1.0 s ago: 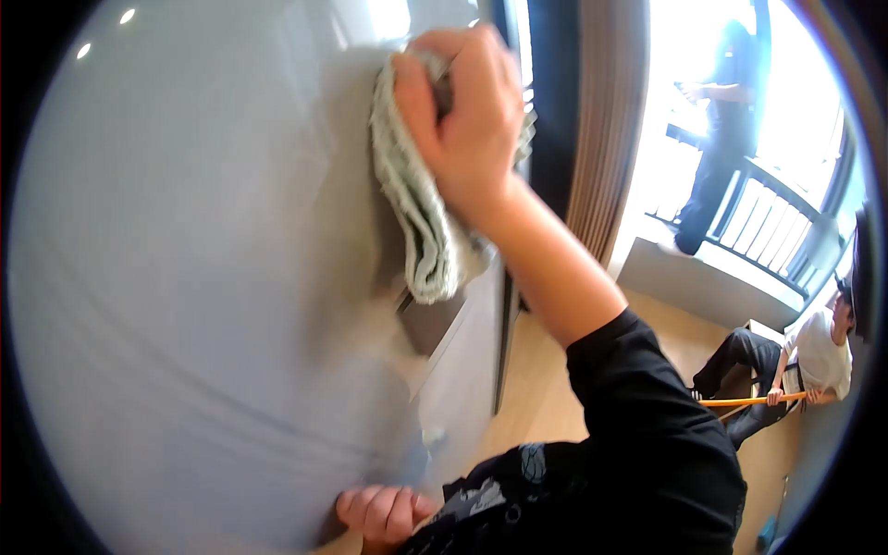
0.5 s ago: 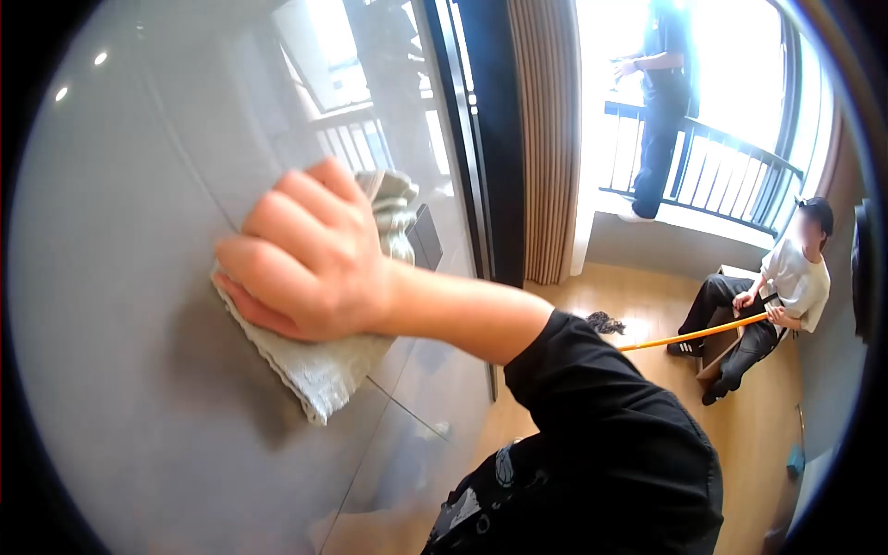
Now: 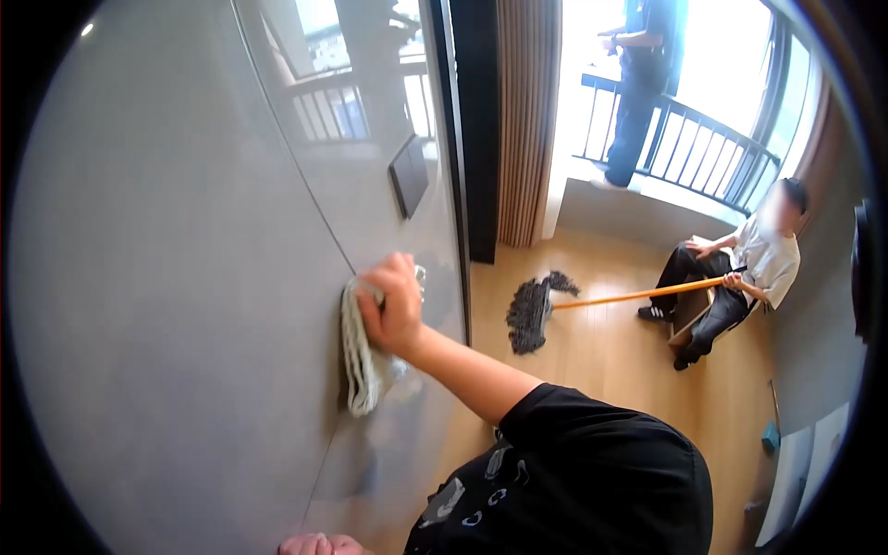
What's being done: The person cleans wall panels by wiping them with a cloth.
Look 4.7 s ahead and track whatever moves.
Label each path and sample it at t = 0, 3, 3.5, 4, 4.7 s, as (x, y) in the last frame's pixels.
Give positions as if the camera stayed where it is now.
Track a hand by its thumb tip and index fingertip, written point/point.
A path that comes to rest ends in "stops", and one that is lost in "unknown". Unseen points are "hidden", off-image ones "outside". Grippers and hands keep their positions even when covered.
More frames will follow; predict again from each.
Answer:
pale green cloth: (366, 344) hidden hidden (453, 272) (490, 386)

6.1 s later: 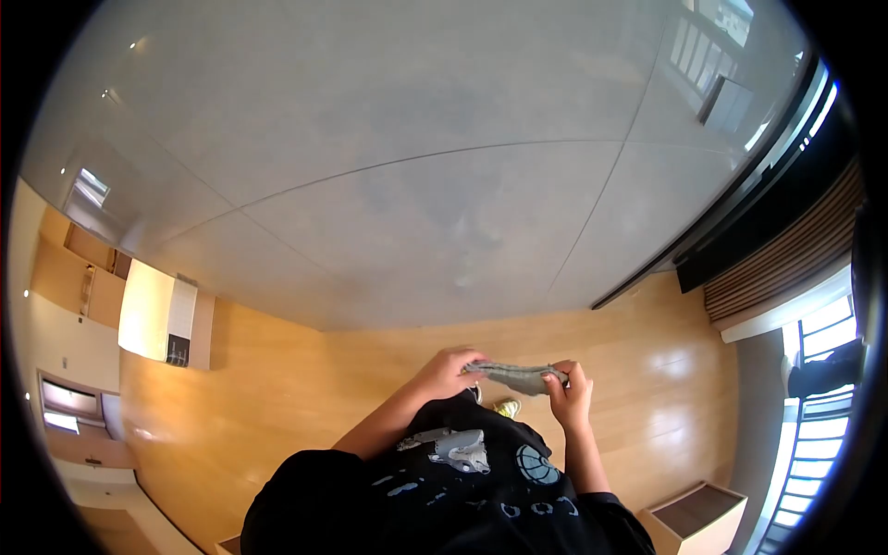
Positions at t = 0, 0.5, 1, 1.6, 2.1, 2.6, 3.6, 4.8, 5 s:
pale green cloth: (518, 376) (465, 353) (461, 382) (439, 371) (316, 280) (303, 326) (317, 356) (299, 337) (263, 322)
left hand: (483, 375)/(486, 362) (439, 326)/(436, 314) (462, 372)/(464, 355) (394, 354)/(411, 346) (261, 198)/(267, 235) (235, 250)/(255, 290) (261, 260)/(268, 305) (266, 261)/(267, 300) (207, 251)/(219, 288)
right hand: (546, 373)/(555, 372) (487, 386)/(504, 379) (470, 394)/(478, 374) (468, 394)/(467, 376) (620, 342)/(628, 325) (748, 314)/(770, 323) (749, 319)/(770, 323) (767, 328)/(783, 331) (756, 324)/(769, 319)

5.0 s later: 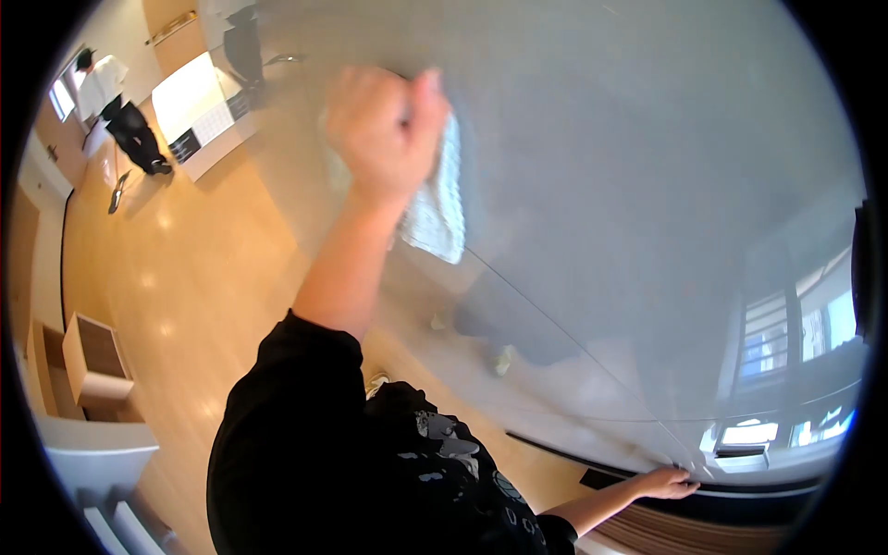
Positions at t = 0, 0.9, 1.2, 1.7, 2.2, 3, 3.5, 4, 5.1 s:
pale green cloth: (430, 194) (402, 147) (434, 194) (511, 182) (567, 216) (579, 234) (598, 211) (581, 263) (599, 277)
left hand: (446, 83)/(414, 122) (367, 30)/(373, 63) (401, 95)/(398, 128) (527, 50)/(492, 90) (604, 128)/(571, 111) (581, 154)/(587, 139) (611, 122)/(600, 105) (597, 198)/(590, 188) (617, 220)/(620, 217)
right hand: (690, 479)/(697, 484) (678, 399)/(707, 409) (676, 412)/(705, 421) (672, 419)/(701, 428) (678, 417)/(707, 424) (675, 430)/(705, 437) (679, 429)/(708, 435) (675, 425)/(705, 432) (671, 423)/(701, 432)

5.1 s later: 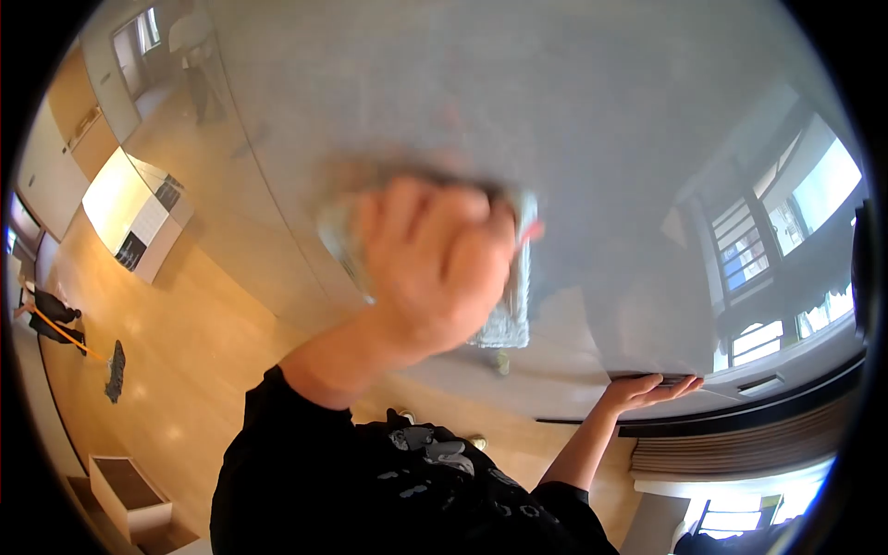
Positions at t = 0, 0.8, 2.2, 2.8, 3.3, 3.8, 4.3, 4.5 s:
pale green cloth: (502, 284) (521, 276) (435, 233) (383, 223) (424, 257) (440, 184) (461, 256) (477, 232)
left hand: (511, 215)/(503, 218) (540, 208)/(526, 208) (422, 109)/(379, 131) (358, 108)/(324, 133) (437, 122)/(394, 139) (407, 23)/(362, 37) (453, 116)/(413, 136) (460, 97)/(417, 115)

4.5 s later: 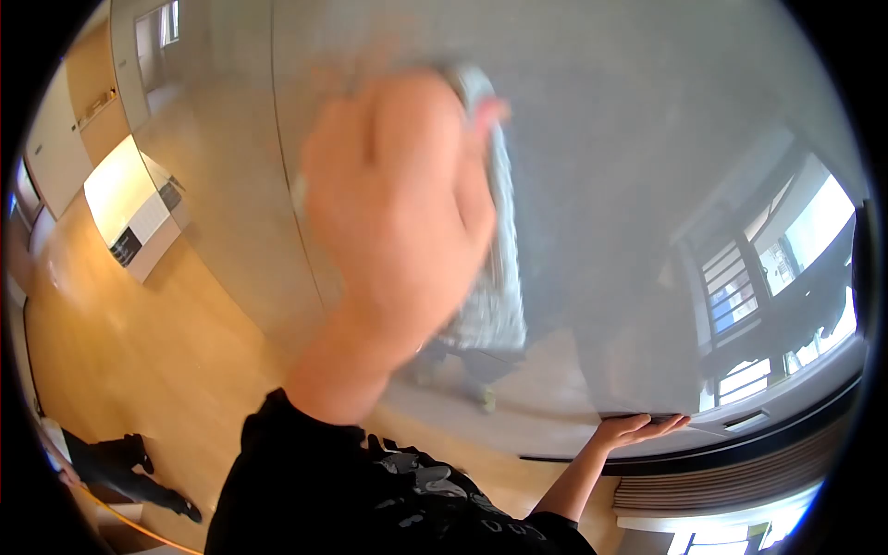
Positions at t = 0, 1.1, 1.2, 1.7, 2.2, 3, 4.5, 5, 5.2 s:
pale green cloth: (491, 257) (518, 259) (490, 259) (534, 205) (539, 191) (476, 283) (546, 262) (474, 256) (421, 285)
left hand: (486, 124)/(446, 136) (522, 124)/(486, 134) (491, 139)/(454, 150) (562, 31)/(541, 24) (597, 11)/outside (484, 181)/(453, 195) (599, 149)/(574, 157) (483, 185)/(462, 193) (409, 235)/(389, 240)

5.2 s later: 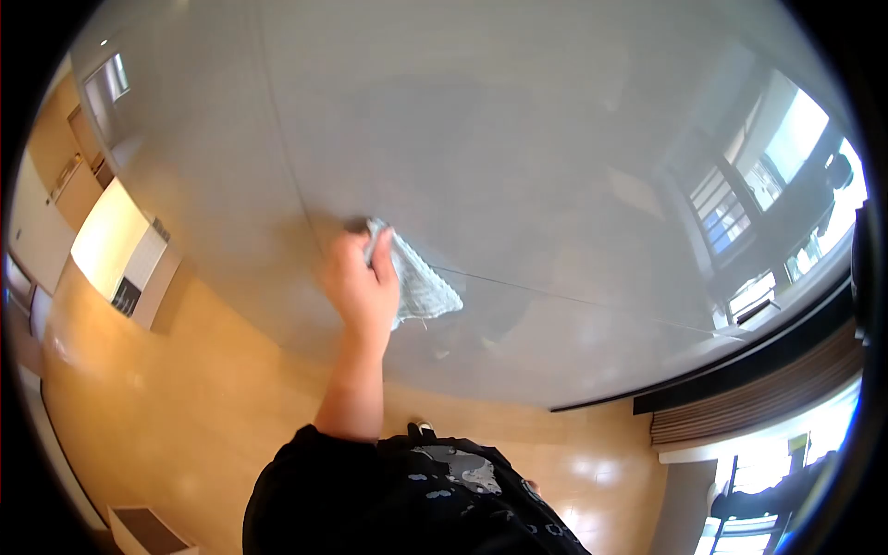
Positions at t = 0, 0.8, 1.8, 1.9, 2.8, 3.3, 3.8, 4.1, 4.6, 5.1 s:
pale green cloth: (416, 282) (500, 433) (515, 413) (516, 389) (606, 291) (592, 311) (586, 313) (632, 237) (615, 228) (623, 205)
left hand: (393, 235)/(375, 245) (523, 428)/(517, 414) (515, 410)/(520, 388) (495, 389)/(497, 369) (417, 285)/(412, 293) (419, 305)/(408, 313) (419, 317)/(408, 327) (421, 304)/(410, 318) (410, 299)/(401, 315) (434, 321)/(426, 313)
right hand: (519, 481)/(516, 485) (506, 429)/(513, 421) (529, 401)/(528, 391) (542, 376)/(540, 367) (611, 268)/(642, 301) (609, 285)/(631, 312) (595, 291)/(623, 328) (638, 227)/(673, 265) (621, 222)/(664, 266) (639, 201)/(677, 239)

